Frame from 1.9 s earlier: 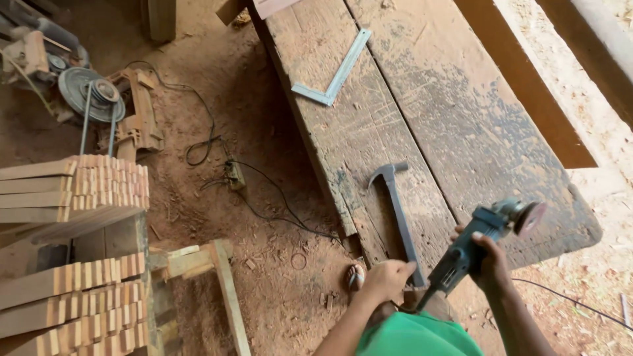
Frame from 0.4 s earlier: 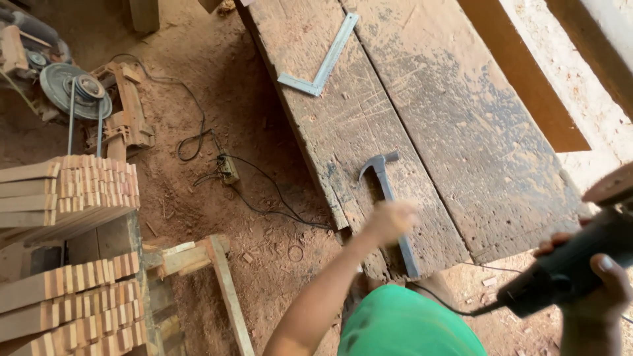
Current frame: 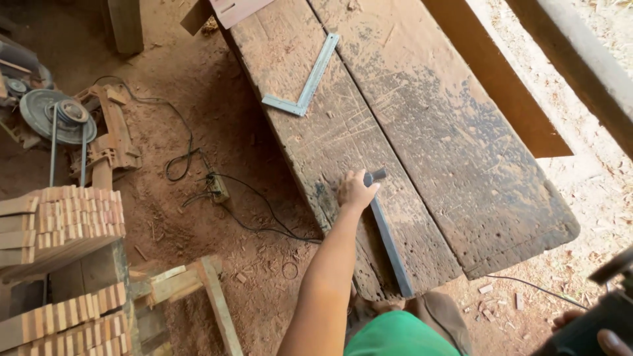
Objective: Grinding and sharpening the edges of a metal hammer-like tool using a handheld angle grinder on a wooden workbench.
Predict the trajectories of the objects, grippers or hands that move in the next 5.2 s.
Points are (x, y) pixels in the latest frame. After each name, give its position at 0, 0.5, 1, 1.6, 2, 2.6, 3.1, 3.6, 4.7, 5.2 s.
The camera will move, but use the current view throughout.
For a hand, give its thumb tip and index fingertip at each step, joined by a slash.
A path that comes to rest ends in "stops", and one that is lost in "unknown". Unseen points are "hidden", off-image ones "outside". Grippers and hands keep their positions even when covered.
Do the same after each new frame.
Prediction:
dark claw hammer: (387, 232) (419, 219) (411, 227) (417, 226) stops
blue corded angle grinder: (605, 321) (552, 289) (436, 265) (428, 264) (428, 262) (421, 264) (429, 268) (431, 266) (428, 271) (418, 271)
left hand: (377, 184)/(365, 173) (369, 214)/(361, 220) (377, 258)/(357, 223) (386, 258)/(364, 224) (386, 259)/(364, 225) stops
right hand: (598, 329)/(570, 310) (521, 291)/(544, 276) (408, 277)/(432, 252) (403, 274)/(425, 244) (399, 276)/(422, 244) (394, 276)/(417, 243) (400, 277)/(426, 246) (402, 276)/(429, 249) (401, 280)/(429, 248) (394, 279)/(422, 247)

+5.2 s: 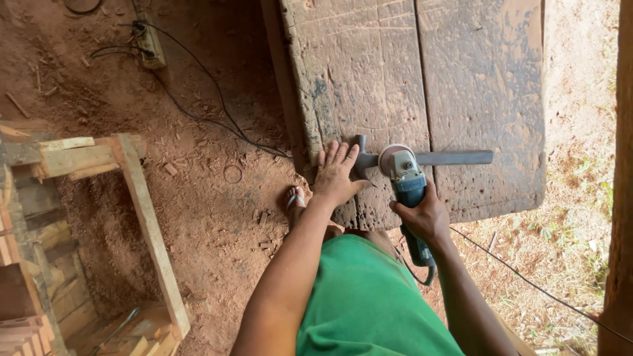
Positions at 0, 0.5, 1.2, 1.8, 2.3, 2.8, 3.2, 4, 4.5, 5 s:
dark claw hammer: (423, 158) (416, 157) (416, 158) (415, 159) (411, 156) (411, 156) (414, 154) (411, 156) (413, 156) (409, 167)
blue corded angle grinder: (410, 200) (436, 199) (432, 200) (405, 198) (454, 200) (449, 200) (415, 192) (428, 196) (467, 230) (453, 229)
left hand: (370, 185)/(357, 145) (363, 184)/(349, 144) (363, 183)/(348, 144) (360, 183)/(347, 145) (359, 183)/(343, 144) (359, 180)/(344, 142) (361, 178)/(346, 141) (357, 182)/(344, 144) (354, 181)/(366, 144) (364, 195)/(365, 165)
right hand: (385, 204)/(417, 177) (407, 201)/(436, 181) (404, 201)/(433, 183) (383, 203)/(413, 176) (427, 197)/(453, 186) (422, 199)/(448, 187) (392, 197)/(421, 172) (401, 196)/(430, 177) (447, 228)/(468, 218) (425, 227)/(449, 220)

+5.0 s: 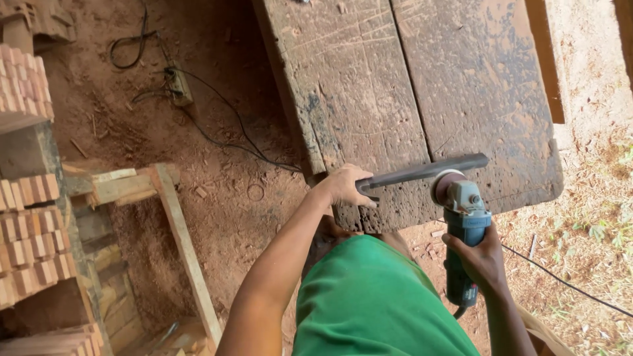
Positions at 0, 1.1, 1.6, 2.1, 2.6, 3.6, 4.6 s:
blue corded angle grinder: (464, 233) (433, 222) (414, 219) (415, 221) (415, 221) (470, 225) (447, 218)
left hand: (372, 206)/(373, 176) (371, 213)/(362, 181) (373, 213)/(363, 181) (373, 213)/(363, 182) (373, 216)/(363, 184) (365, 213)/(356, 184) (360, 211)/(352, 183)
right hand: (434, 233)/(461, 225) (398, 231)/(425, 211) (386, 234)/(409, 205) (390, 234)/(410, 200) (390, 234)/(412, 199) (437, 228)/(464, 214) (419, 226)/(442, 202)

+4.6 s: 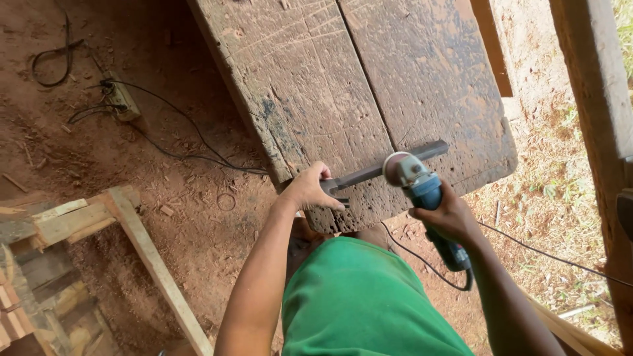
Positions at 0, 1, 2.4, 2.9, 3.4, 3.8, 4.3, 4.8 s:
blue corded angle grinder: (427, 204) (397, 211) (434, 206) (415, 208) (391, 215) (401, 214) (389, 212) (405, 214)
left hand: (342, 208)/(330, 179) (344, 212)/(331, 181) (330, 199)/(332, 190) (330, 200)/(333, 191) (332, 202)/(333, 191) (328, 204)/(330, 193) stops
right hand: (402, 216)/(420, 187) (374, 226)/(393, 190) (405, 219)/(424, 195) (393, 224)/(409, 189) (378, 233)/(390, 190) (383, 233)/(394, 190) (378, 232)/(386, 189) (389, 233)/(400, 189)

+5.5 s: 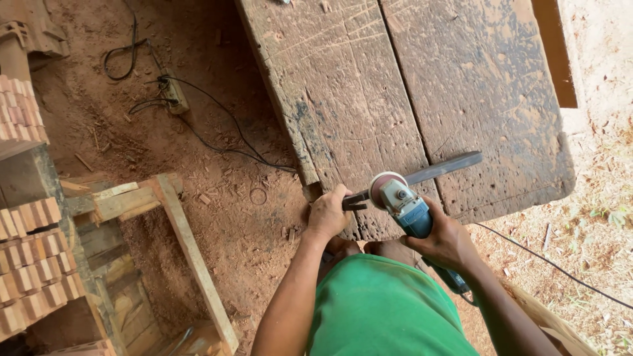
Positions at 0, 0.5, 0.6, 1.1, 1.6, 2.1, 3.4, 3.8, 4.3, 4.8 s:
blue corded angle grinder: (417, 225) (460, 216) (464, 217) (423, 220) (407, 222) (422, 219) (413, 220) (409, 221) (438, 214) (477, 211)
right hand: (402, 241)/(416, 199) (430, 229)/(455, 196) (433, 227)/(460, 198) (404, 235)/(423, 196) (391, 240)/(408, 197) (405, 234)/(423, 194) (396, 236)/(412, 194) (393, 239)/(409, 197) (419, 230)/(438, 191) (457, 221)/(475, 195)

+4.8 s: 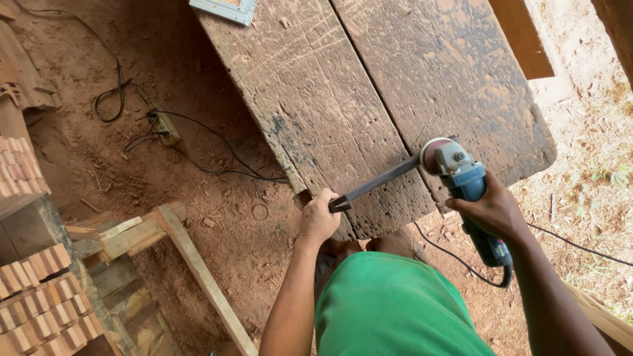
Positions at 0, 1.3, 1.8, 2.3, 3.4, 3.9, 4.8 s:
dark claw hammer: (392, 173) (395, 167) (396, 164) (398, 165) (402, 164) stops
blue corded angle grinder: (469, 195) (445, 201) (458, 198) (446, 189) (415, 199) (462, 185) (422, 204)
left hand: (338, 202)/(336, 200) (349, 203)/(340, 190) (350, 202)/(333, 178) (355, 200)/(337, 175) (358, 198)/(342, 173) (357, 201)/(339, 176) (363, 202)/(351, 180)
right hand: (450, 208)/(465, 179) (413, 213)/(435, 183) (428, 215)/(449, 184) (420, 209)/(435, 175) (397, 221)/(406, 180) (436, 202)/(452, 170) (403, 229)/(412, 188)

